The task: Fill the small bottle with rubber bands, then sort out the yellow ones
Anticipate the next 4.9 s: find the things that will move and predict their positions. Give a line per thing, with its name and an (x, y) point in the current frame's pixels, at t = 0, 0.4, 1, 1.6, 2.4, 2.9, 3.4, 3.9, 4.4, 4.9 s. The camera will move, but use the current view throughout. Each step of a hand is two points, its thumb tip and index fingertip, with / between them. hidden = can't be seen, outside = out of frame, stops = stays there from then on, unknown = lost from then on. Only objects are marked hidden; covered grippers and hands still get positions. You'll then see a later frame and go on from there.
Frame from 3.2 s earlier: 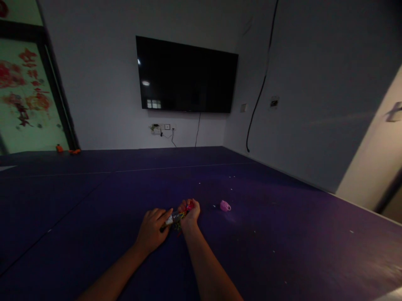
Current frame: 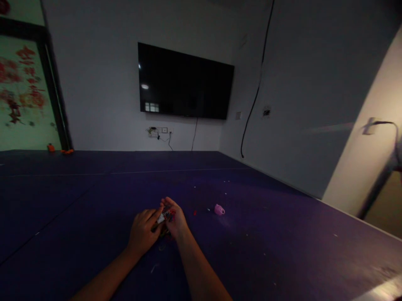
small clear bottle with white label: (160, 220) (159, 218) (159, 219) (160, 219) (161, 219) (163, 219) (162, 224) (157, 215) (147, 211) (152, 212)
bunch of colorful rubber bands: (168, 217) (168, 216) (168, 222) (168, 230) (169, 228) (170, 231) (170, 231) (167, 229) (161, 234) (161, 234)
left hand: (158, 222)/(164, 208) (157, 221)/(162, 209) (158, 221)/(161, 209) (160, 221)/(163, 210) (161, 223)/(166, 210) (156, 222)/(166, 212) (160, 226)/(167, 215) (160, 218)/(161, 206) (152, 212)/(148, 199) (151, 217)/(155, 204)
right hand: (167, 211)/(167, 200) (175, 200)/(167, 200) (169, 206)/(179, 192) (166, 206)/(174, 191) (175, 200)/(170, 195) (185, 196)/(176, 194) (183, 195)/(175, 196) (180, 195)/(171, 197) (153, 211)/(154, 199) (158, 208)/(150, 213)

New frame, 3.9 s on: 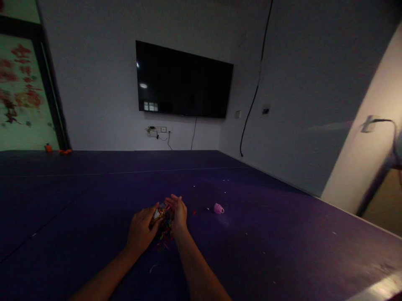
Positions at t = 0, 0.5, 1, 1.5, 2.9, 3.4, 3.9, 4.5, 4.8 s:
small clear bottle with white label: (156, 215) (147, 211) (151, 212) (149, 212) (145, 206) (145, 205) (147, 206) stops
bunch of colorful rubber bands: (166, 229) (161, 235) (161, 235) (161, 235) (157, 228) (160, 226) stops
left hand: (160, 218)/(160, 206) (151, 212)/(147, 199) (150, 216)/(155, 204) (153, 214)/(153, 204) (149, 208)/(144, 199) (149, 208)/(144, 199) (150, 208)/(146, 200) stops
right hand: (180, 195)/(171, 196) (152, 211)/(154, 198) (157, 208)/(149, 213) (166, 206)/(157, 208) (153, 226)/(153, 216) (154, 231)/(155, 219) (148, 237)/(147, 223) (156, 227)/(154, 222) (157, 225)/(156, 229)

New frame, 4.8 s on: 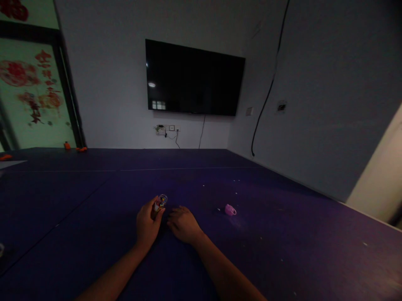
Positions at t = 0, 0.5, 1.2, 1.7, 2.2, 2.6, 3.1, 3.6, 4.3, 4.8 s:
small clear bottle with white label: (160, 204) (161, 204) (161, 205) (161, 206) (163, 206) (164, 207) (165, 208) (173, 219) stops
bunch of colorful rubber bands: (172, 224) (175, 226) (179, 224) (172, 227) (170, 223) (174, 222) (179, 220) (184, 219) (184, 218) (183, 215)
left hand: (162, 208)/(159, 199) (163, 208)/(159, 199) (163, 209)/(160, 199) (163, 209)/(161, 200) (163, 210)/(162, 200) (164, 211)/(163, 201) (165, 212)/(166, 202) (169, 223)/(178, 210) stops
right hand: (167, 223)/(166, 227) (173, 215)/(168, 216) (190, 199)/(180, 201) (160, 242)/(161, 217) (166, 225)/(161, 224) (167, 221)/(163, 221) (170, 211)/(168, 216) (199, 190)/(193, 204) (198, 189)/(191, 203) (197, 189)/(190, 202)

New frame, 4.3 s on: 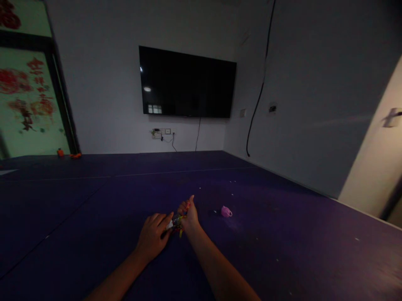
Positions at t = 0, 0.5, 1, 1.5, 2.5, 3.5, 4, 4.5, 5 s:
bunch of colorful rubber bands: (180, 222) (180, 220) (177, 217) (175, 214) (172, 217) (171, 214) (172, 220) (174, 226) (172, 226)
right hand: (194, 193)/(188, 207) (193, 193)/(186, 206) (187, 195)/(180, 207) (179, 198)/(175, 202) (173, 201)/(170, 202) (175, 201)/(173, 195) (170, 212)/(167, 201) (166, 222)/(161, 208) (165, 221)/(162, 210)

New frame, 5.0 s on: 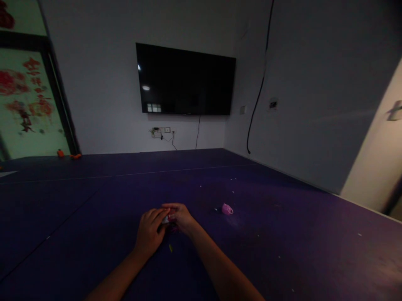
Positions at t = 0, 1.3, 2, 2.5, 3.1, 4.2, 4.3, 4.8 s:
small clear bottle with white label: (165, 220) (162, 217) (161, 215) (163, 215) (161, 214) (152, 206) (153, 206) (157, 207)
left hand: (163, 222)/(169, 211) (162, 219)/(166, 208) (164, 217)/(164, 205) (164, 218)/(166, 206) (165, 217)/(165, 205) (156, 209)/(151, 200) (158, 210)/(153, 200) (160, 212)/(157, 201)
right hand: (166, 219)/(162, 208) (168, 212)/(167, 201) (173, 202)/(169, 196) (167, 211)/(165, 199) (167, 208)/(165, 199) (173, 216)/(172, 212) (181, 209)/(181, 205) (163, 232)/(163, 222)

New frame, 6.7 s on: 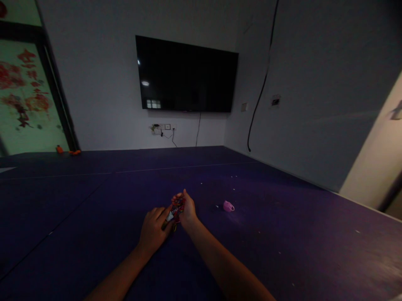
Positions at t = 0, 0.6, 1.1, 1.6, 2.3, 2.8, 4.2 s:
small clear bottle with white label: (170, 217) (167, 216) (165, 215) (170, 220) (162, 211) (157, 209) (153, 204)
bunch of colorful rubber bands: (178, 208) (174, 213) (173, 216) (175, 222) (178, 227) stops
left hand: (173, 220)/(173, 207) (169, 218)/(170, 206) (167, 216)/(168, 204) (170, 221)/(175, 209) (166, 213)/(164, 201) (163, 211)/(159, 200) (158, 206)/(152, 197)
right hand: (185, 188)/(179, 198) (173, 199)/(171, 192) (169, 202)/(169, 193) (169, 220)/(161, 204) (176, 194)/(173, 191) (167, 202)/(160, 199) (175, 215)/(177, 209)

